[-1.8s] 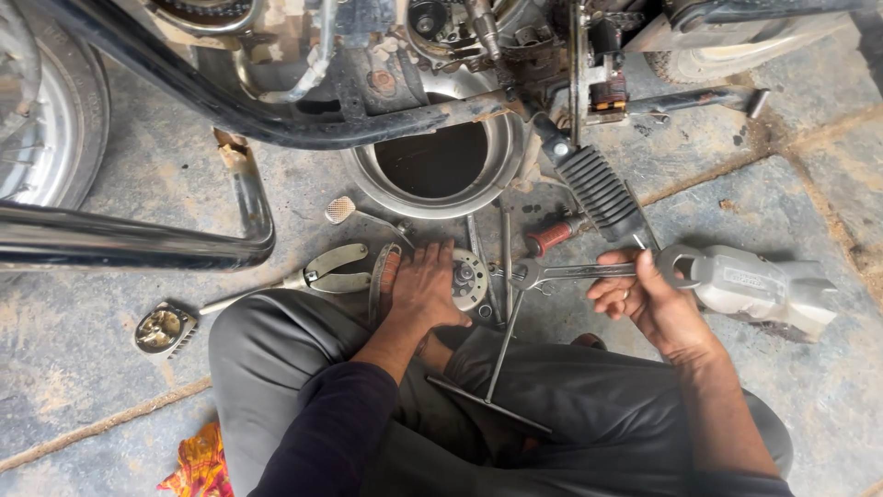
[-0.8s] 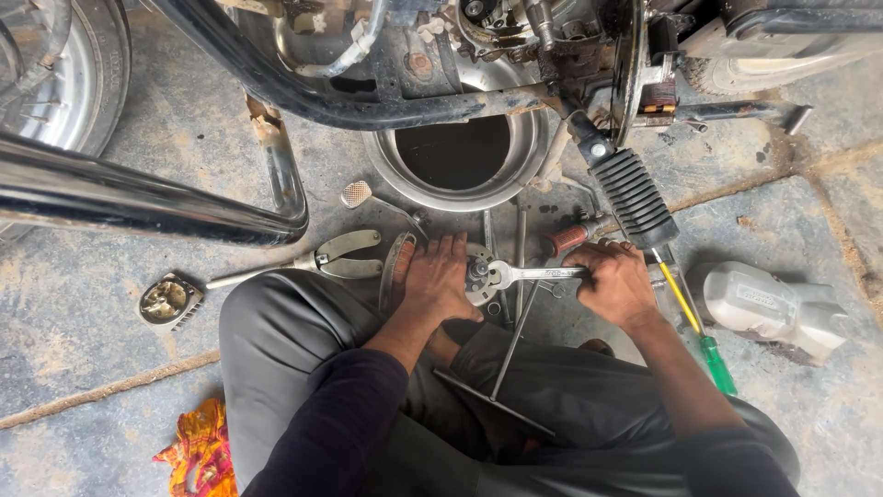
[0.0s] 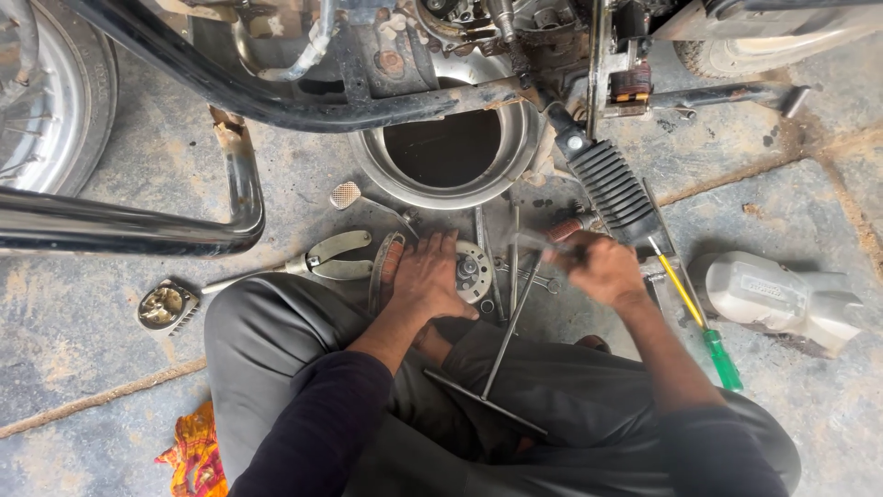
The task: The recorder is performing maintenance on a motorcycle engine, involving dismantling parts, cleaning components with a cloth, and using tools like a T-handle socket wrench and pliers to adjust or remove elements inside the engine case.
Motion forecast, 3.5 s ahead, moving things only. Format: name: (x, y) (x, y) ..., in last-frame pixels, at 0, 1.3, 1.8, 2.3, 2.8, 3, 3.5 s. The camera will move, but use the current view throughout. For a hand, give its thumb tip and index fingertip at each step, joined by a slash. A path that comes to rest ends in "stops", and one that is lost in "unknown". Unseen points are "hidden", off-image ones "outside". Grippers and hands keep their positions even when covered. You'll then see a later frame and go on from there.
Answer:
open-ended steel wrench: (552, 248) (531, 260) (509, 273) (503, 301) (519, 262) (572, 251) (562, 335)
round metal flywheel rotor: (469, 272) (464, 274) (464, 273) (468, 274) (479, 273) (482, 282) (517, 345)
steel flywheel puller bolt: (469, 266) (469, 266) (469, 266) (469, 266) (490, 254) (493, 274) hidden
left hand: (471, 322)/(449, 230) (463, 314)/(448, 236) (465, 312)/(444, 241) (466, 318)/(449, 243) (484, 315)/(444, 221) (488, 329)/(449, 219) (505, 403)/(495, 265)
right hand: (545, 260)/(567, 258) (486, 272)/(487, 253) (487, 286)/(508, 271) (478, 299)/(502, 291) (511, 272)/(524, 297) (530, 294)/(553, 291) (517, 328)/(546, 320)

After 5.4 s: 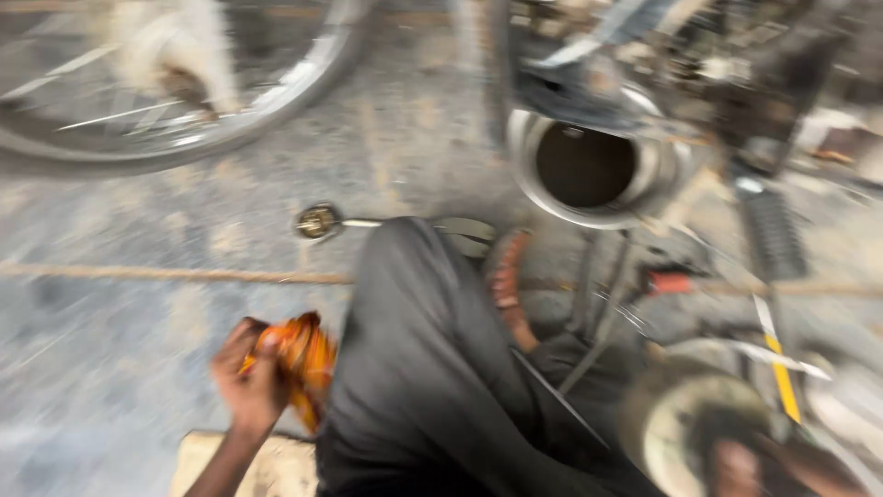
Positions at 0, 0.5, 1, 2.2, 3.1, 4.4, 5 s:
open-ended steel wrench: hidden (585, 432) (615, 400) (594, 323) (560, 338) (512, 307) (461, 287)
round metal flywheel rotor: (690, 428) (556, 375) (514, 307) (516, 308) (518, 290) (396, 314) (399, 309)
steel flywheel puller bolt: hidden (563, 414) (543, 327) (542, 333) (542, 304) (426, 322) (420, 342)
orange patterned cloth: (295, 359) (495, 364) (479, 331) (476, 336) (486, 319) (366, 330) (375, 306)
left hand: (281, 336)/(288, 341) (493, 315)/(527, 329) (498, 277)/(505, 273) (487, 250)/(513, 274) (481, 245)/(496, 244) (360, 245)/(386, 258) (396, 258)/(402, 258)
right hand: (767, 431)/(793, 426) (551, 411)/(584, 384) (588, 390)/(608, 363) (561, 321)/(570, 319) (538, 335)/(551, 342) (492, 316)/(529, 316) (443, 313)/(489, 279)

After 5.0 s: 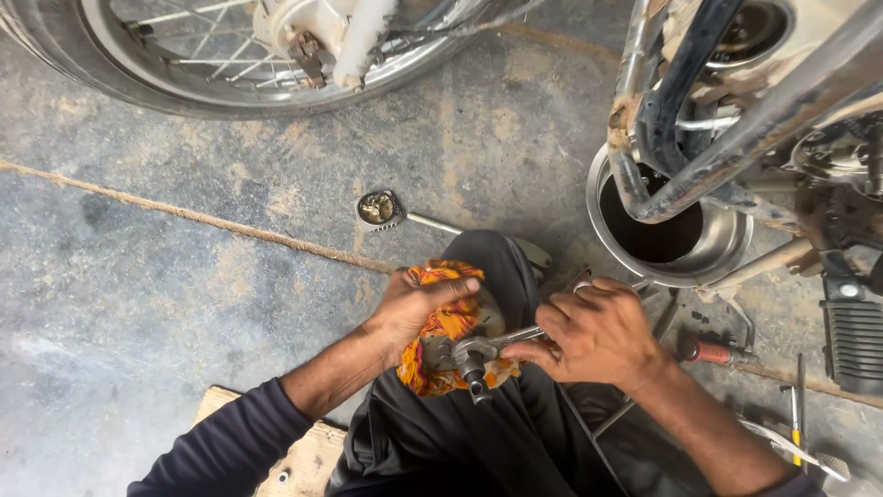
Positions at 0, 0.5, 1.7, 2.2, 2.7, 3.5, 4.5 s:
open-ended steel wrench: (531, 334) (520, 351) (530, 340) (519, 372) (568, 359) (534, 347) (572, 343)
steel flywheel puller bolt: (475, 377) (476, 370) (481, 388) (483, 395) (493, 389) (494, 376) (491, 389)
left hand: (474, 289)/(474, 286) (454, 282)/(457, 279) (473, 290)/(476, 292) (473, 294)/(475, 297) (482, 290)/(484, 297) (477, 290)/(479, 292) (482, 294)/(469, 324)
right hand: (509, 357)/(561, 334) (496, 367)/(528, 366) (507, 358)/(569, 338) (503, 366)/(530, 373) (531, 368)/(605, 367) (514, 351)/(548, 351) (538, 349)/(601, 358)

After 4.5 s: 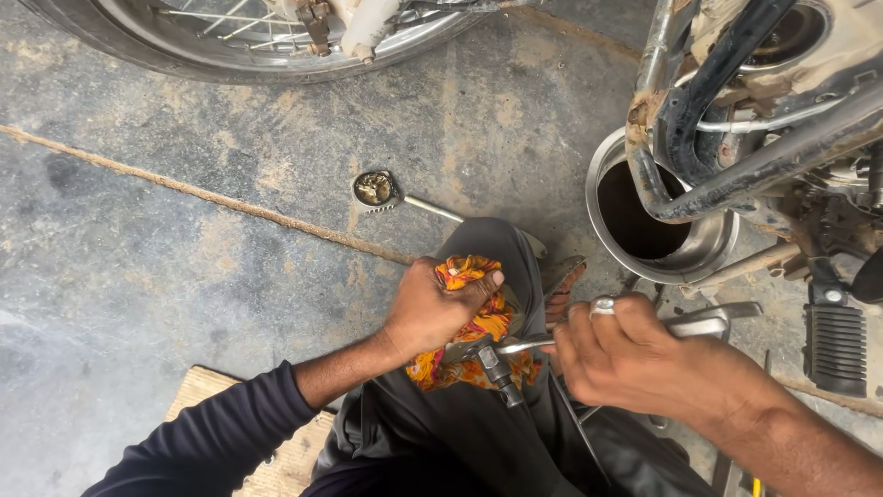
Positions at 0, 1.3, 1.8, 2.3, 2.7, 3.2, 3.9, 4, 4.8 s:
open-ended steel wrench: (593, 335) (521, 372) (608, 357) (551, 366) (567, 371) (628, 369) (606, 375) (631, 372) (541, 361)
steel flywheel puller bolt: (499, 377) (491, 379) (514, 381) (498, 383) (505, 364) (509, 369) (508, 366) (510, 364) (510, 358)
orange patterned cloth: (466, 318) (444, 321) (474, 320) (465, 323) (455, 314) (464, 314) (460, 317) (461, 314) (452, 312)
left hand: (497, 280)/(479, 310) (473, 270)/(474, 285) (500, 279)/(489, 302) (497, 281)/(493, 293) (487, 263)/(489, 270) (492, 268)/(494, 280) (488, 265)/(488, 278) (490, 266)/(489, 278) (481, 259)/(484, 267)
right hand: (557, 340)/(623, 353) (508, 374)/(535, 381) (563, 368)/(626, 368) (529, 369)/(565, 367) (547, 373)/(568, 390) (559, 369)/(619, 372) (577, 373)/(616, 389) (589, 367)/(635, 382) (534, 372)/(533, 398)

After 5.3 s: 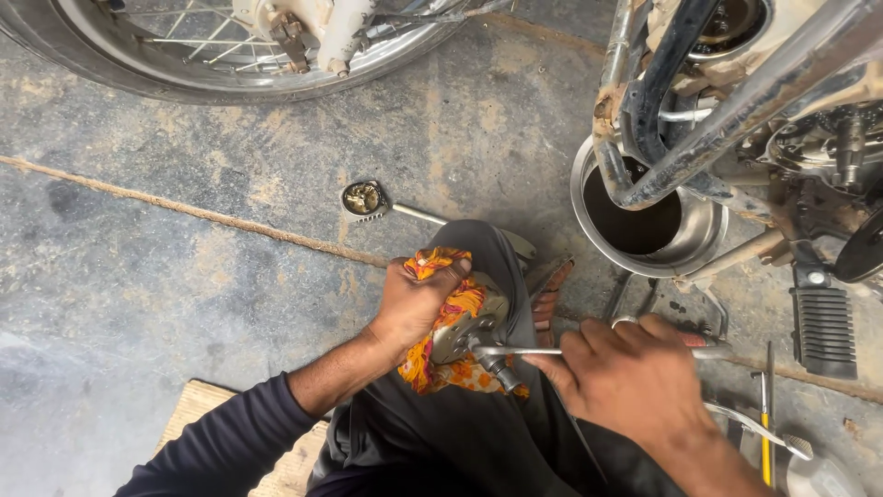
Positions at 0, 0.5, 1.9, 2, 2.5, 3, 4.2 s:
open-ended steel wrench: (586, 352) (587, 358) (650, 342) stops
orange patterned cloth: (444, 315) (443, 315) (453, 324) (454, 324) (456, 328) (458, 328) (450, 325)
left hand: (465, 262)/(470, 272) (465, 260)/(470, 268) (473, 276)/(477, 288) (475, 279)/(478, 292) (479, 286)/(482, 301) (481, 286)/(484, 298) (471, 281)/(474, 290)
right hand: (539, 356)/(587, 360) (576, 366)/(590, 372) (476, 363)/(507, 358) (479, 363)/(506, 363) (486, 366)/(504, 375) (508, 354)/(490, 388) (501, 357)/(476, 388)

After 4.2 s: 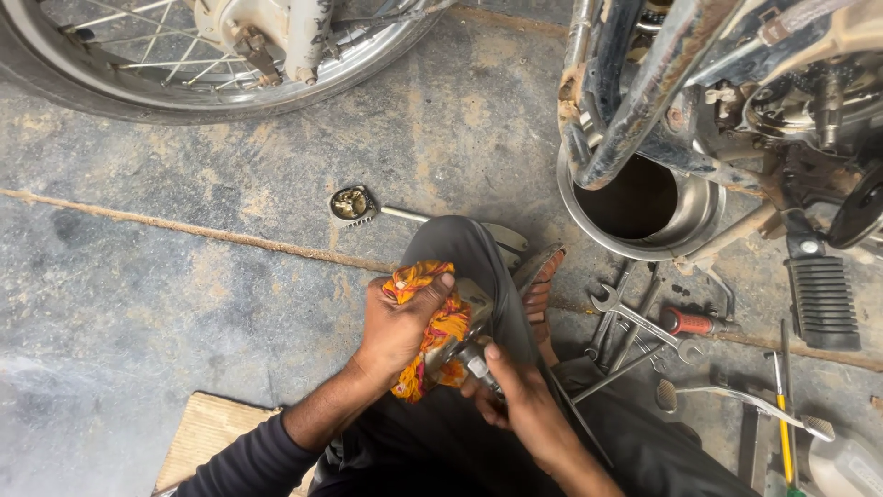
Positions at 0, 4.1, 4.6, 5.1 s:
steel flywheel puller bolt: (481, 369) hidden (612, 350) (612, 350)
orange patterned cloth: (432, 324) hidden (549, 441) hidden
left hand: (448, 278)/(453, 287) (453, 456)/(458, 424) (625, 344)/(626, 325) (624, 416)/(621, 396)
right hand: (489, 351)/(471, 384) (642, 380)/(658, 374) (705, 402)/(722, 403) (710, 404)/(732, 400)

